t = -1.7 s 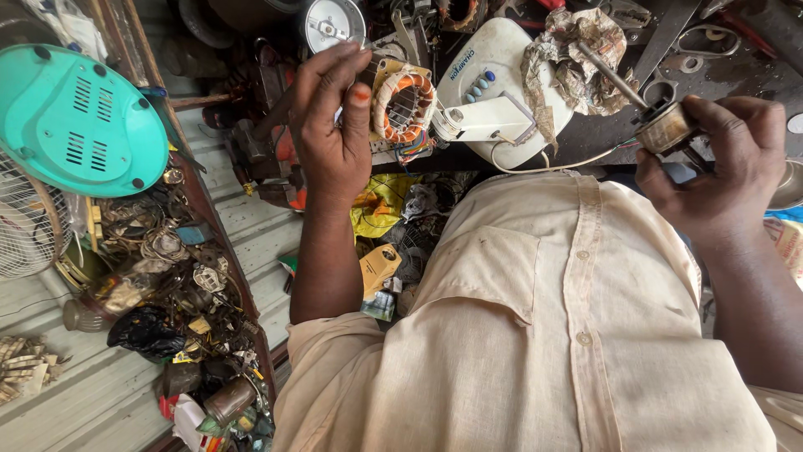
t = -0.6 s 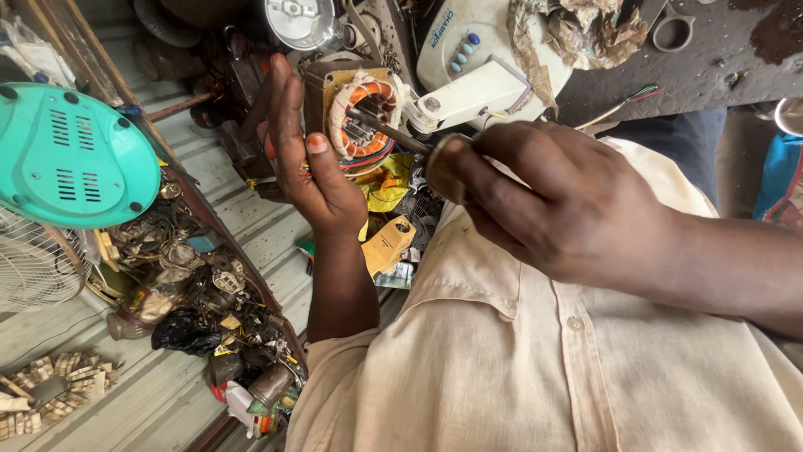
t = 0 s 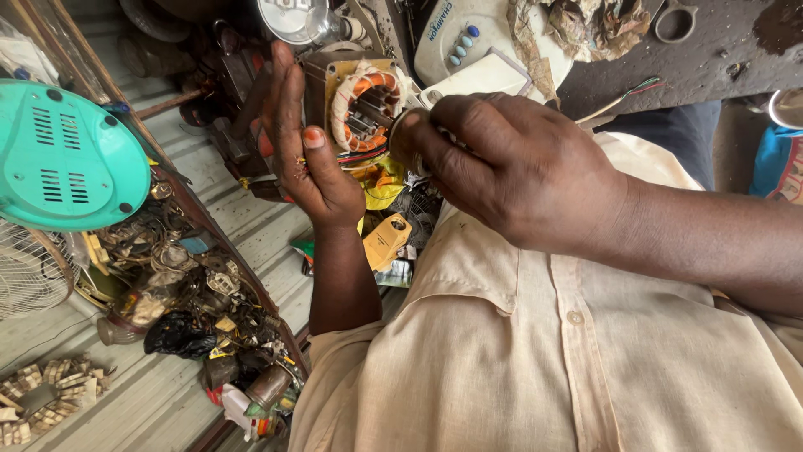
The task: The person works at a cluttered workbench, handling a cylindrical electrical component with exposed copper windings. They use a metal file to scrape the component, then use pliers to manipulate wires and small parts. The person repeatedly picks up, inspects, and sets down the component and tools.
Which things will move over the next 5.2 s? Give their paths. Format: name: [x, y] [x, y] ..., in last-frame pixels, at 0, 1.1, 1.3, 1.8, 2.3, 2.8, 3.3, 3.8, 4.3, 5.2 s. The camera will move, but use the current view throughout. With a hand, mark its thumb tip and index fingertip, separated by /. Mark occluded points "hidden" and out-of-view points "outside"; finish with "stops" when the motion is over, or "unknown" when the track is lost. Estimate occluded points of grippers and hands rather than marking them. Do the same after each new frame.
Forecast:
white table fan body with exposed copper-wound stator: [470, 79] [350, 81] [344, 83] [328, 86] [328, 89] [329, 92] [333, 94] [330, 89] [331, 77] [392, 114]
cylindrical metal rotor with shaft: [412, 138] [368, 121] [369, 121] [355, 121] [349, 124] [351, 126] [347, 122] [346, 116] [346, 108] [354, 99]
left hand: [307, 127]/[293, 65] [300, 121]/[285, 61] [298, 122]/[282, 65] [296, 121]/[282, 68] [296, 127]/[294, 72] [298, 128]/[301, 73] [301, 127]/[303, 71] [298, 121]/[299, 65] [296, 114]/[296, 56] [312, 116]/[300, 56]
right hand: [441, 170]/[410, 123] [401, 149]/[370, 120] [394, 148]/[368, 117] [372, 137]/[348, 102] [372, 132]/[343, 112] [373, 136]/[344, 110] [370, 133]/[338, 112] [373, 132]/[344, 110] [364, 137]/[349, 92] [417, 126]/[412, 74]

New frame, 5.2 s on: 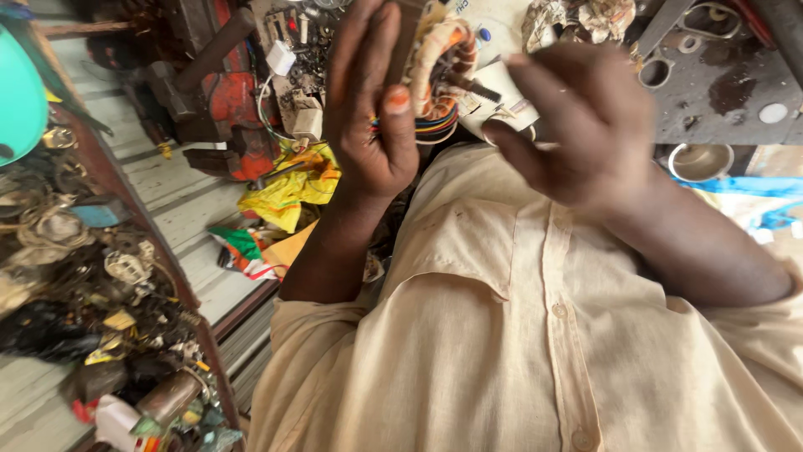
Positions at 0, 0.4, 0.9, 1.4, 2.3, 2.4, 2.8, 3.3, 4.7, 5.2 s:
white table fan body with exposed copper-wound stator: [483, 100] [545, 87] [565, 88] [554, 104] [535, 121] [536, 122] [512, 153] [510, 274] [500, 298] [493, 294]
cylindrical metal rotor with shaft: [442, 75] [463, 67] [467, 113] [464, 146] [461, 148] [461, 147] [429, 168] [408, 130] [403, 148] [404, 135]
left hand: [391, 85]/[386, 11] [425, 93]/[415, 6] [431, 160]/[401, 61] [419, 199]/[389, 97] [427, 219]/[375, 99] [426, 221]/[374, 97] [383, 255]/[341, 128] [332, 276]/[328, 160] [316, 298]/[319, 186] [321, 286]/[344, 199]
right hand: [490, 117]/[522, 60] [608, 105]/[658, 53] [650, 82]/[674, 59] [662, 88]/[678, 75] [674, 73]/[690, 46] [675, 73]/[692, 46] [654, 74]/[677, 47] [644, 127]/[674, 106] [646, 124]/[690, 96] [668, 144]/[718, 114]

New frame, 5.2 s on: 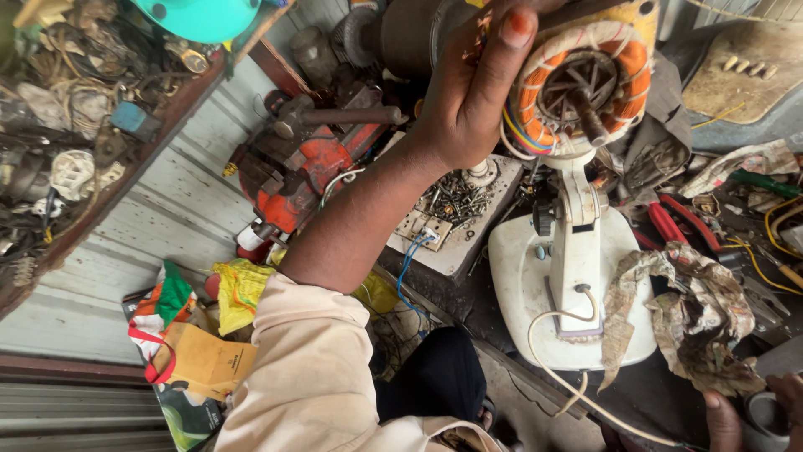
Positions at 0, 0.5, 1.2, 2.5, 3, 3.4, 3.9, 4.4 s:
white table fan body with exposed copper-wound stator: [577, 232] [631, 256] [595, 261] stops
cylindrical metal rotor with shaft: [577, 92] hidden hidden hidden hidden hidden [617, 92] [617, 92]
left hand: [519, 28]/[567, 17] [672, 115]/[656, 121] [449, 185]/[447, 192] [448, 176]/[434, 191] unknown
right hand: [715, 391]/[774, 389] [743, 416]/[788, 411] [751, 424]/[781, 427] outside unknown

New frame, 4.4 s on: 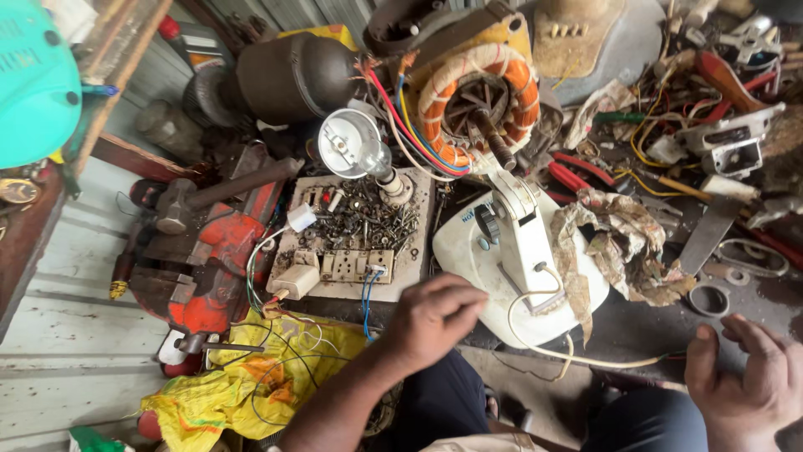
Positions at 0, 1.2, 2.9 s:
white table fan body with exposed copper-wound stator: [523, 232] [523, 232] [564, 203]
cylindrical metal rotor with shaft: [477, 108] hidden [548, 194]
left hand: [481, 303]/[480, 300] [471, 407]/[479, 398] [469, 46]/[451, 37]
right hand: [712, 336]/[733, 334] [489, 410]/[490, 403] [442, 165]/[509, 191]

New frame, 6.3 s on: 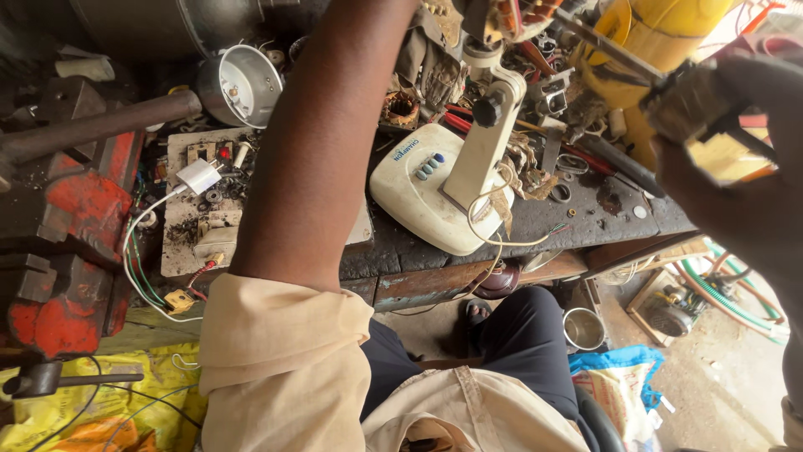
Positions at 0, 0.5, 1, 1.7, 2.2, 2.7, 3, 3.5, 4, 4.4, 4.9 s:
cylindrical metal rotor with shaft: [688, 104] [688, 179] [733, 233] [737, 311] [711, 309] [689, 312] [686, 313] [700, 329] [687, 327] [661, 313] [660, 296]
right hand: [661, 143]/[703, 84] [657, 212]/[728, 148] [706, 263]/[720, 257] [714, 319]/[759, 312] [691, 318]/[735, 308] [669, 320]/[712, 304] [665, 323]/[709, 301] [674, 350]/[716, 316] [674, 365]/[694, 316] [646, 345]/[670, 301] [643, 328]/[670, 294]

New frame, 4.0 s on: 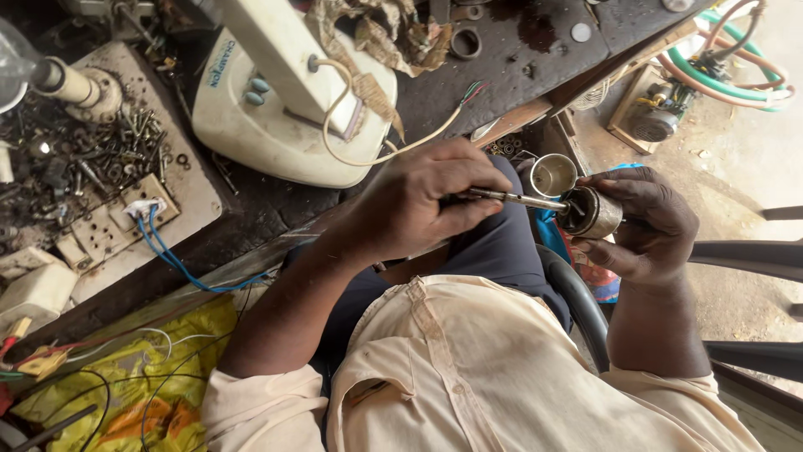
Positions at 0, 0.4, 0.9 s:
cylindrical metal rotor with shaft: [591, 212] [556, 205] [547, 188]
left hand: [498, 213]/[502, 192] [499, 208]/[501, 194] [438, 226]/[402, 142]
right hand: [589, 251]/[611, 184] [553, 238]/[575, 179] [536, 231]/[556, 184]

